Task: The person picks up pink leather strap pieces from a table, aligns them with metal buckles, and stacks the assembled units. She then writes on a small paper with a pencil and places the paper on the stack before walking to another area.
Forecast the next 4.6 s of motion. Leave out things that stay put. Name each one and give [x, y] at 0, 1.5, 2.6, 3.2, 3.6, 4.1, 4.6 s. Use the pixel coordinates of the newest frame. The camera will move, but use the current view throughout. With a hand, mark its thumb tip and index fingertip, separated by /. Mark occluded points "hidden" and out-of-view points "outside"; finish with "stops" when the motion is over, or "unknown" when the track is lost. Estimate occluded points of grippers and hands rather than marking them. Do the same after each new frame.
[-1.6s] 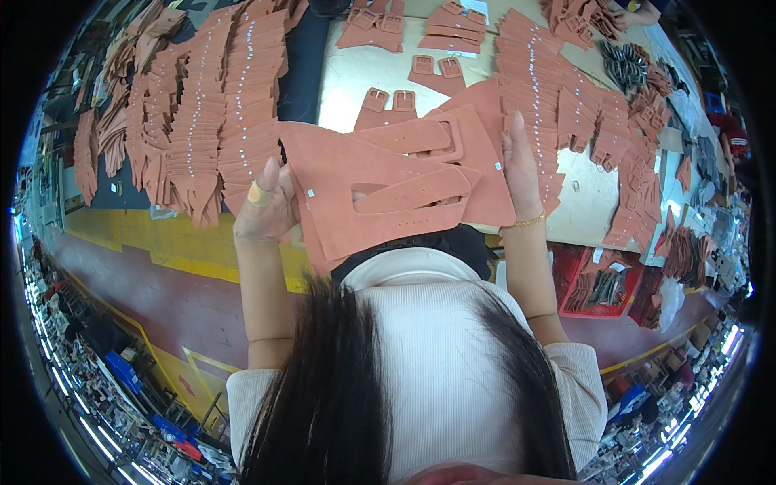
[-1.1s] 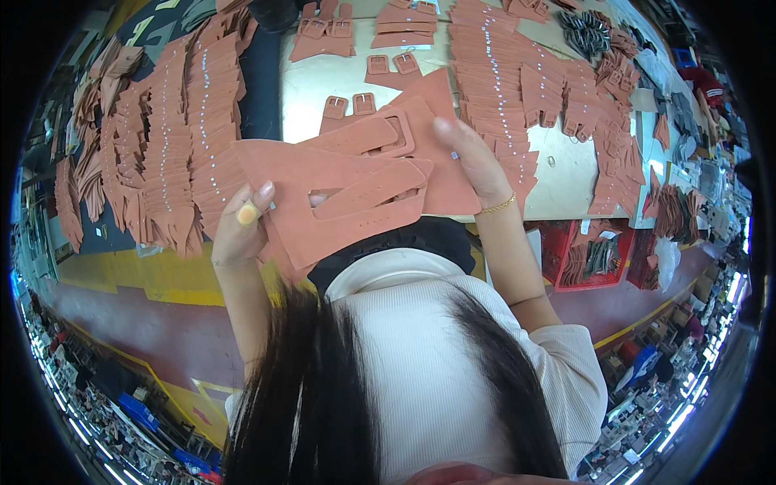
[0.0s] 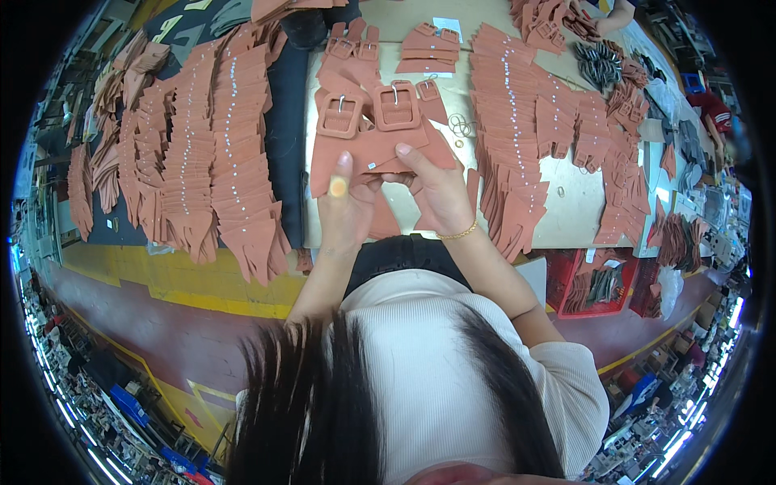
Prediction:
bunch of pink leather straps and buckle pieces: [376, 136] [357, 140] [353, 158] [342, 140] [352, 121] [424, 56] outside
left hand: [345, 158]/[355, 132] [342, 148]/[352, 132] [336, 161]/[353, 139] [332, 151]/[351, 129] [336, 137]/[339, 122] [368, 130]/[368, 123] [336, 133]/[341, 131]
right hand: [405, 147]/[403, 124] [402, 173]/[410, 167] [399, 157]/[391, 141] [369, 201]/[373, 153] [385, 202]/[388, 184] [426, 79]/[422, 70] [379, 3]/[379, 3]

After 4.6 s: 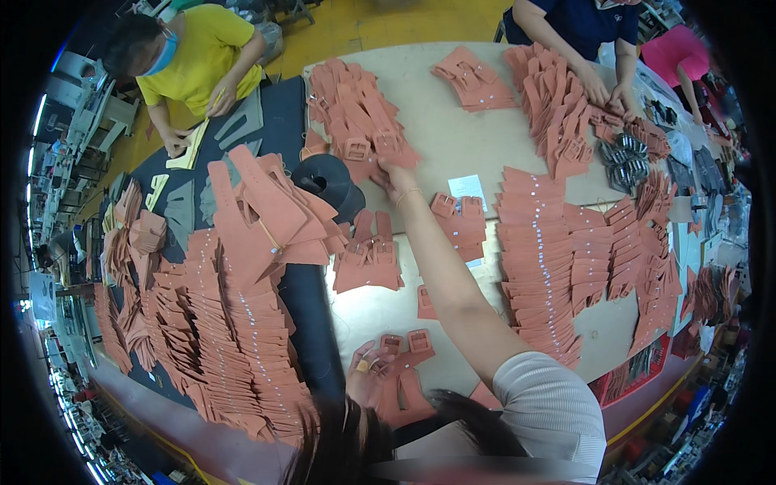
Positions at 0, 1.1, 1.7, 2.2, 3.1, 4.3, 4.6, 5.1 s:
stack of pink leather buckle pieces: [461, 228] [461, 228] [461, 228] [461, 228] [445, 232] [377, 429] [364, 444] [369, 421]
pink leather piece with two buckles: [427, 303] [427, 303] [450, 303] [457, 340] [449, 212] hidden hidden hidden
pink leather piece with two buckles: [404, 352] [404, 352] [404, 352] [404, 350] [406, 395] hidden hidden hidden
left hand: [369, 353]/[372, 343] [372, 381]/[360, 368] [380, 373]/[361, 362] [385, 354]/[373, 352] [327, 367]/[367, 346] [358, 420]/[358, 391] [342, 453]/[342, 417] [380, 427]/[367, 400]
right hand: [379, 158]/[380, 154] [467, 339]/[475, 327] [466, 300]/[468, 292] [471, 333]/[466, 325] [447, 216]/[468, 215] [406, 438]/[430, 386] [392, 458]/[393, 425] [378, 431]/[381, 388]

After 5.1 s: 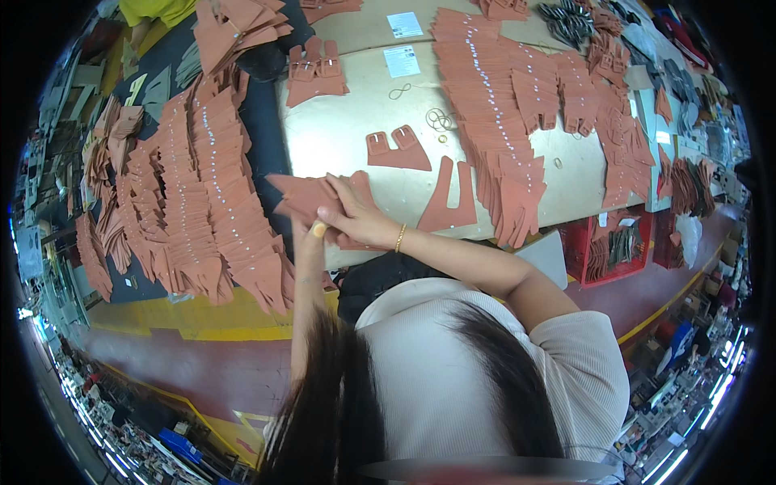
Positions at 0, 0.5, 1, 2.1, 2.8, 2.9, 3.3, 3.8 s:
stack of pink leather buckle pieces: [309, 198] [326, 148] [330, 151] [304, 166] [315, 185] [306, 190] [290, 241] [305, 274]
pink leather piece with two buckles: [396, 150] [396, 150] [396, 150] [393, 152] [349, 193] [345, 200] hidden hidden
pink leather forked strap piece: [447, 202] [447, 202] [447, 202] [447, 202] [447, 202] [447, 202] [446, 202] [356, 214]
left hand: [323, 211]/[313, 192] [340, 149]/[312, 140] [337, 151]/[310, 140] [308, 164]/[310, 158] [336, 181]/[322, 162] [329, 191]/[312, 171] [292, 235]/[293, 227] [299, 274]/[291, 263]
right hand: [319, 208]/[326, 176] [335, 134]/[334, 138] [331, 156]/[348, 119] [405, 147]/[415, 128] [356, 190]/[365, 166] [382, 182]/[394, 162] [462, 208]/[474, 201] [379, 221]/[378, 213]

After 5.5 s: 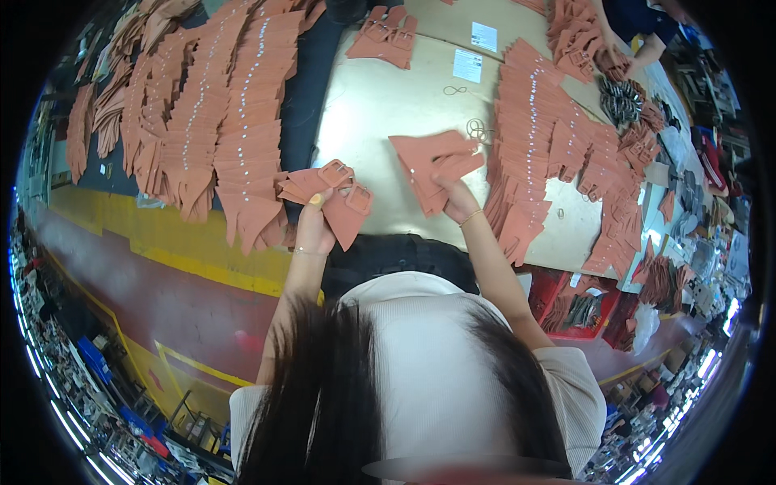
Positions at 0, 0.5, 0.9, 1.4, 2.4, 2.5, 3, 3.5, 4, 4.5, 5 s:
stack of pink leather buckle pieces: [327, 196] [341, 171] [380, 165] [388, 157] [394, 162] [401, 163] [388, 163] [382, 168] [371, 171] [377, 182] [378, 182]
pink leather forked strap piece: [432, 164] [395, 151] [378, 152] hidden hidden hidden hidden hidden hidden hidden hidden
stack of pink leather forked straps: [433, 172] [396, 164] [384, 164] hidden hidden hidden hidden hidden hidden hidden hidden
left hand: [332, 191]/[334, 178] [350, 171]/[366, 160] [372, 167]/[367, 151] [387, 170]/[358, 147] [403, 170]/[383, 137] [407, 177]/[381, 138] [386, 165]/[366, 136] [382, 168]/[359, 142] [374, 171]/[355, 144] [382, 188]/[361, 158] [383, 193]/[362, 167]
right hand: [435, 172]/[431, 163] [402, 177]/[391, 167] [385, 190]/[380, 182] [373, 190]/[392, 160] [404, 161]/[419, 170] [408, 158]/[417, 171] [417, 163]/[420, 170] [396, 180]/[405, 166] [422, 159]/[443, 137] [381, 194]/[397, 164] [378, 204]/[381, 179]

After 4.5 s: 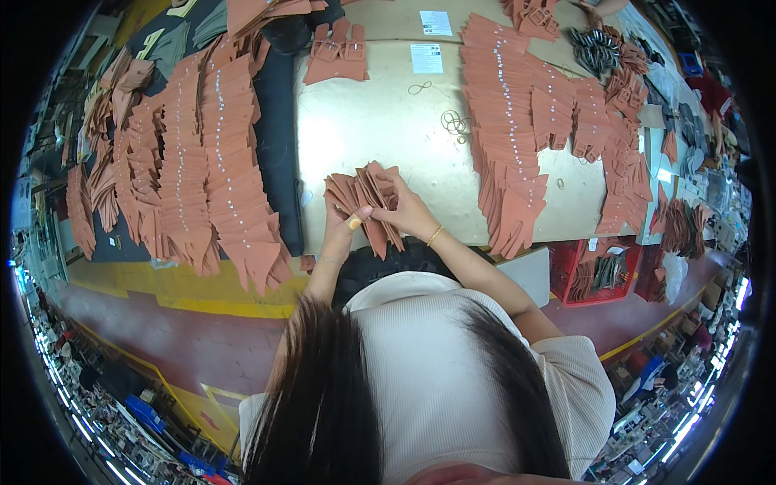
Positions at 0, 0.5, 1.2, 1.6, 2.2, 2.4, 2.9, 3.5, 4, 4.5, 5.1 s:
stack of pink leather buckle pieces: [364, 201] [365, 201] [361, 179] [359, 175] [364, 183] [369, 173] [381, 191] [383, 197] [377, 196] [380, 189] [377, 197]
thin rubber band: [420, 87] [420, 87] [420, 87] [420, 87] [424, 88] [433, 106] [432, 137] [424, 106] [416, 102] stops
thin rubber band: hidden hidden hidden hidden hidden hidden hidden hidden [446, 120] [441, 120] [390, 139]
left hand: [368, 207]/[343, 181] [371, 212]/[347, 189] [362, 199]/[354, 185] [349, 190]/[339, 172] [343, 202]/[343, 182] [345, 197]/[358, 171] [358, 206]/[369, 166] [363, 215]/[368, 164] [359, 217]/[363, 164] [358, 207]/[378, 163] [360, 212]/[367, 165]
right hand: [370, 213]/[380, 178] [370, 223]/[369, 196] [371, 204]/[362, 185] [429, 115]/[428, 110] [427, 93]/[430, 94] [442, 101]/[441, 102] [439, 139]/[435, 115] [421, 111]/[419, 104] [452, 127]/[451, 122] [445, 116]/[446, 114] [419, 133]/[417, 126]

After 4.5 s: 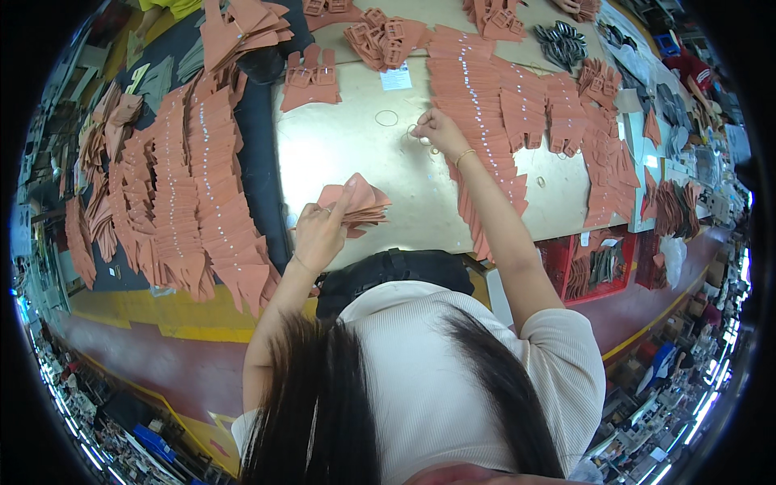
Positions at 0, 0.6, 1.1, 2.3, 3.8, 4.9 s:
stack of pink leather buckle pieces: [356, 205] [355, 213] [344, 204] [304, 225] [340, 218] [380, 236]
thin rubber band: [413, 133] [363, 156] [326, 190] [315, 230] hidden hidden
left hand: [338, 224]/[351, 180] [341, 229]/[341, 183] [332, 213]/[328, 195] [302, 216]/[309, 203] [333, 216]/[316, 181] [364, 234]/[356, 199]
right hand: [417, 129]/[418, 127] [388, 147]/[388, 141] [373, 226]/[344, 172] [351, 214]/[355, 212] [379, 280]/[359, 157] [374, 227]/[385, 133]

